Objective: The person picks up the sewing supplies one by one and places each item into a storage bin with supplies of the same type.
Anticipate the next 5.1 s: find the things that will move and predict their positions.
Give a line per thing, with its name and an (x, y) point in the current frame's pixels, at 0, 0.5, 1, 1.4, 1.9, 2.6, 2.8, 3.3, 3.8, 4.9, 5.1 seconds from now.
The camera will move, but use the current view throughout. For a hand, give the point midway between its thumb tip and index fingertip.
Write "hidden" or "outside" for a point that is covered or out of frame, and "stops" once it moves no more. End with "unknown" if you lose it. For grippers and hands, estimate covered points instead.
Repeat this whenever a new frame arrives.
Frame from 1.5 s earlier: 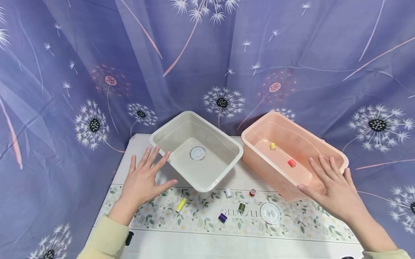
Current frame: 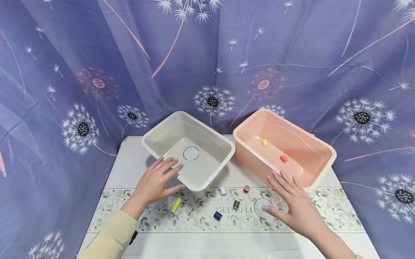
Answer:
right hand: (267, 192) (261, 199) (263, 203) (265, 204) (266, 206) (262, 209) stops

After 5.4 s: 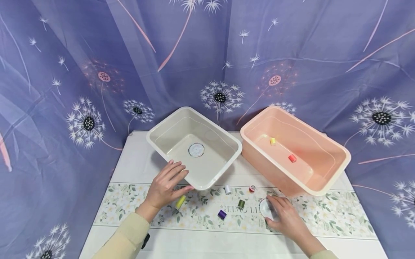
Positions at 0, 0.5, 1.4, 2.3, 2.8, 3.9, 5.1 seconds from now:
right hand: (268, 207) (269, 207) (269, 207) (269, 206) (268, 205) (269, 203) (268, 196)

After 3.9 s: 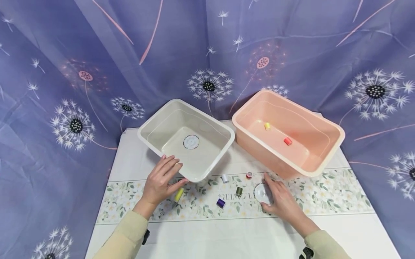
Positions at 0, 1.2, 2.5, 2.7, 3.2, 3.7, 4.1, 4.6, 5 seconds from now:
white round pin wheel: (263, 194) (260, 189) (244, 165) (239, 159) (229, 147) (213, 140) (204, 136) (196, 133) (189, 134)
right hand: (266, 189) (264, 182) (251, 159) (246, 153) (234, 140) (218, 132) (207, 129) (198, 124) (188, 127)

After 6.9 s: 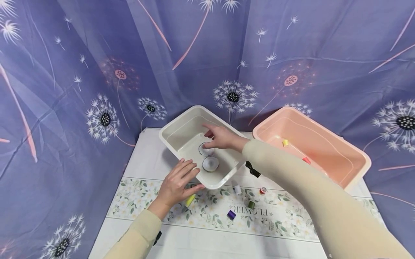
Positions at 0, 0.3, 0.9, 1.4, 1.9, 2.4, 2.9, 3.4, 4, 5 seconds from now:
left hand: (204, 180) (204, 179) (204, 180) (204, 180) (205, 180) (206, 180) (205, 178) (195, 174) (184, 179) (193, 201)
right hand: (205, 135) (207, 133) (216, 133) (238, 138) (257, 147) (286, 155) (305, 164) (318, 174) (327, 189) (332, 199)

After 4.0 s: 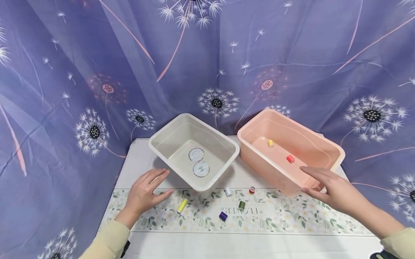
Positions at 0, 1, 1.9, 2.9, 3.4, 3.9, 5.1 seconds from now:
left hand: (172, 182) (184, 204) (186, 208) stops
right hand: (304, 181) (309, 189) (308, 189) (305, 188) stops

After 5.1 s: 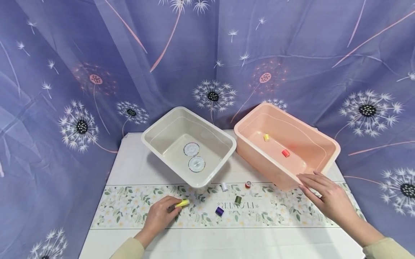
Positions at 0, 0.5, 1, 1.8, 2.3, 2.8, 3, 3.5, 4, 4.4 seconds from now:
marker pen with yellow cap: (179, 206) (180, 205) (180, 207) (186, 205) (190, 192) (197, 172) (201, 165) (215, 148) (232, 138) (243, 132)
left hand: (184, 205) (185, 206) (186, 206) (192, 205) (197, 192) (203, 172) (207, 164) (221, 147) (238, 138) (249, 132)

